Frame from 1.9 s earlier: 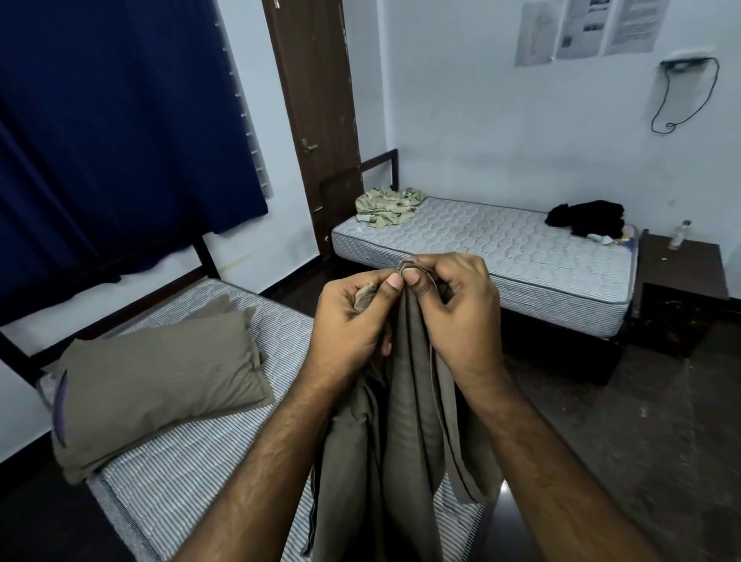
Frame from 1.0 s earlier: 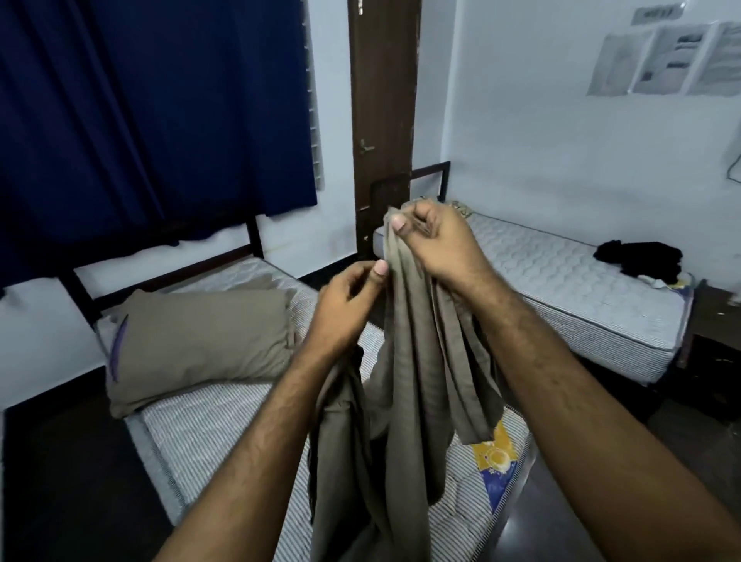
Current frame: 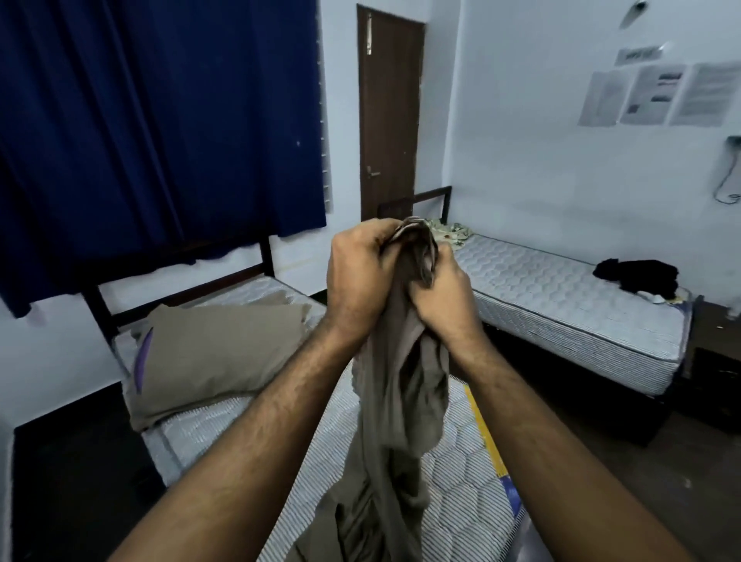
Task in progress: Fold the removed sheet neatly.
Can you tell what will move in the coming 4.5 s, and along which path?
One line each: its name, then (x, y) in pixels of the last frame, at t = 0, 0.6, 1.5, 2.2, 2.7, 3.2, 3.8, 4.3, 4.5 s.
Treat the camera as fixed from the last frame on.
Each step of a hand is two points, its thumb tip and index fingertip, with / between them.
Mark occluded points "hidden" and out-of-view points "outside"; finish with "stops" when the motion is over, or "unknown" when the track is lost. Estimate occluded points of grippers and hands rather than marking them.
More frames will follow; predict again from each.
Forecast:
olive-brown bed sheet: (391, 411) (440, 378) (417, 382) (448, 422) (451, 482) (493, 496) (452, 428) (456, 413) (438, 410)
left hand: (400, 236)/(410, 231) (367, 212)/(382, 222) (349, 190)/(362, 199) (395, 277)/(400, 289) (426, 326)/(431, 338) (542, 425)/(541, 429) (572, 410)/(559, 386) (473, 359)/(430, 350) (426, 343)/(390, 342)
right hand: (418, 284)/(421, 262) (535, 265)/(533, 252) (486, 360)/(494, 362) (577, 374)/(588, 354) (599, 422)/(594, 417) (591, 426)/(591, 426) (553, 400)/(559, 405) (507, 308)/(496, 301) (500, 263)/(504, 260)

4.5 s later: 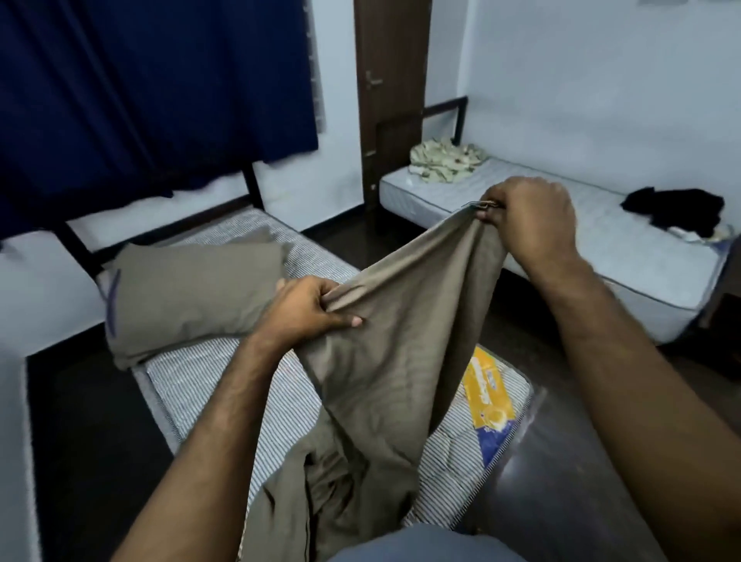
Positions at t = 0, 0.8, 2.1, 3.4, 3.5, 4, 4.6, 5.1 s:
olive-brown bed sheet: (376, 400) (412, 412) (397, 408) (309, 520) (305, 522) (306, 521) (292, 531) (283, 505)
left hand: (368, 317)/(327, 312) (397, 281)/(389, 287) (337, 440)/(337, 436) (181, 526)/(187, 506) (154, 502)/(165, 481) outside (55, 429)/(34, 467) (28, 520)/(12, 532)
right hand: (479, 212)/(486, 206) (556, 355)/(557, 364) (358, 447)/(354, 447) (234, 481)/(219, 453) (216, 449)/(203, 433) (141, 421)/(142, 418) (136, 426)/(34, 399) (112, 337)/(59, 293)

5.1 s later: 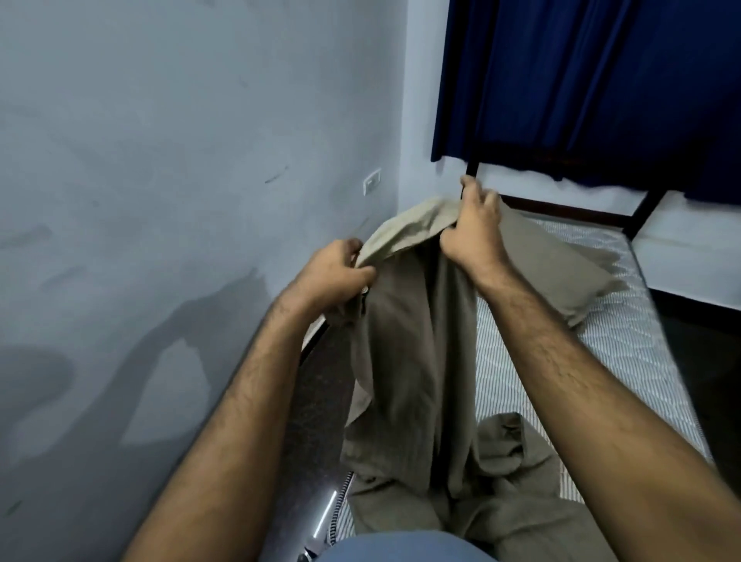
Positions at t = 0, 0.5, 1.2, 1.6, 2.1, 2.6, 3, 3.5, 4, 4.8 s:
olive-brown bed sheet: (434, 406) (384, 409) (394, 384) (425, 390) (457, 406) (475, 416) (466, 386) (453, 385) (452, 367) (470, 409)
left hand: (367, 274)/(361, 272) (388, 224)/(392, 215) (394, 212)/(405, 203) (458, 255)/(463, 233) (483, 163)/(477, 188) (507, 221)/(501, 217) (482, 208)/(488, 208) (428, 152)/(422, 177) (411, 174)/(417, 190) (443, 155)/(464, 204)
right hand: (455, 229)/(457, 188) (375, 253)/(397, 246) (437, 238)/(437, 243) (488, 220)/(466, 223) (504, 304)/(497, 286) (515, 263)/(521, 269) (506, 287)/(496, 281) (514, 301)/(517, 293) (609, 267)/(612, 275) (471, 253)/(471, 236)

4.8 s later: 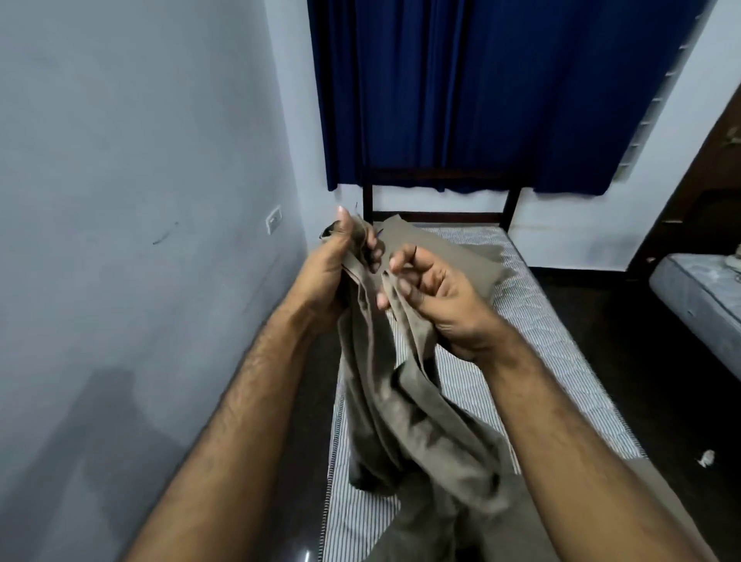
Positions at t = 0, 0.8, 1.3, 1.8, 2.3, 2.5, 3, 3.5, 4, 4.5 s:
olive-brown bed sheet: (428, 440) (419, 419) (409, 427) (403, 422) (392, 416) (392, 384) (349, 315) (244, 385) (244, 425) (218, 446)
left hand: (346, 205)/(375, 246) (382, 231)/(399, 261) (382, 252)/(384, 242) (395, 298)/(380, 253) (350, 302)/(351, 294) (341, 303)/(330, 298) (211, 292)/(215, 281) (55, 299)/(77, 284) (129, 319)/(135, 344) (215, 325)/(215, 316)
right hand: (393, 291)/(389, 276) (423, 256)/(419, 238) (393, 272)/(392, 264) (402, 259)/(404, 248) (402, 231)/(394, 222) (379, 184)/(366, 181) (331, 103)/(319, 99) (269, 215)/(261, 210) (208, 269)/(201, 263) (204, 278)/(206, 269)

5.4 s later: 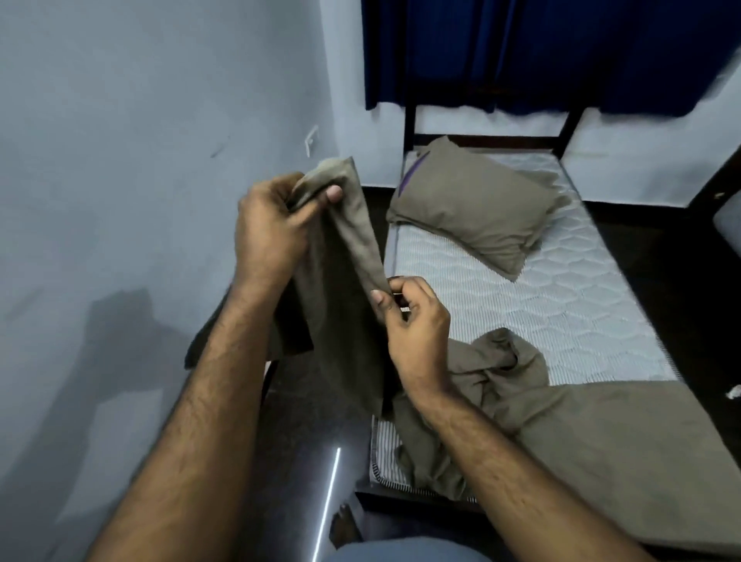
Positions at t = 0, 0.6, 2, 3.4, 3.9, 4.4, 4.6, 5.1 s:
olive-brown bed sheet: (376, 377) (362, 395) (284, 295) (420, 438) outside hidden hidden hidden
left hand: (338, 182)/(321, 210) (241, 212)/(251, 222) (181, 140)/(224, 162) (460, 233)/(460, 181) unknown
right hand: (376, 291)/(383, 295) (319, 301)/(327, 310) (252, 99)/(244, 82) (535, 373)/(438, 357) unknown

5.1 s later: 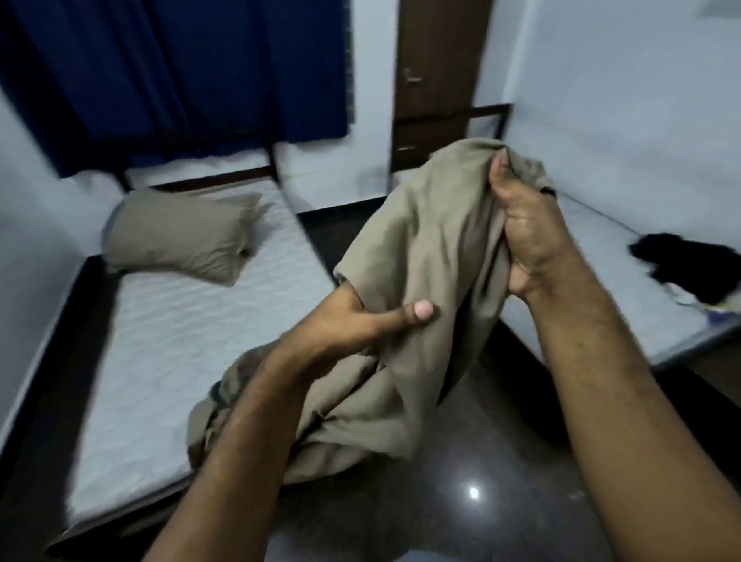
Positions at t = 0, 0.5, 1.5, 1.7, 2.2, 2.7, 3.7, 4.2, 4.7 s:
olive-brown bed sheet: (417, 284) (671, 371) (269, 341) (263, 335) (255, 344) (268, 340) (297, 365) (286, 361) (275, 358)
left hand: (424, 302)/(416, 275) (659, 274)/(723, 302) (188, 194)/(215, 200) (116, 185)/(164, 197) (113, 205)/(196, 218) (139, 230)/(169, 251) (203, 260)/(249, 321) (116, 242)/(143, 271) (93, 225)/(115, 247)
right hand: (490, 157)/(460, 173) outside (371, 274)/(356, 260) (412, 231)/(387, 230) (362, 266)/(318, 267) (360, 227)/(339, 223) (346, 211)/(337, 204) (368, 240)/(349, 238) (381, 238)/(360, 240)

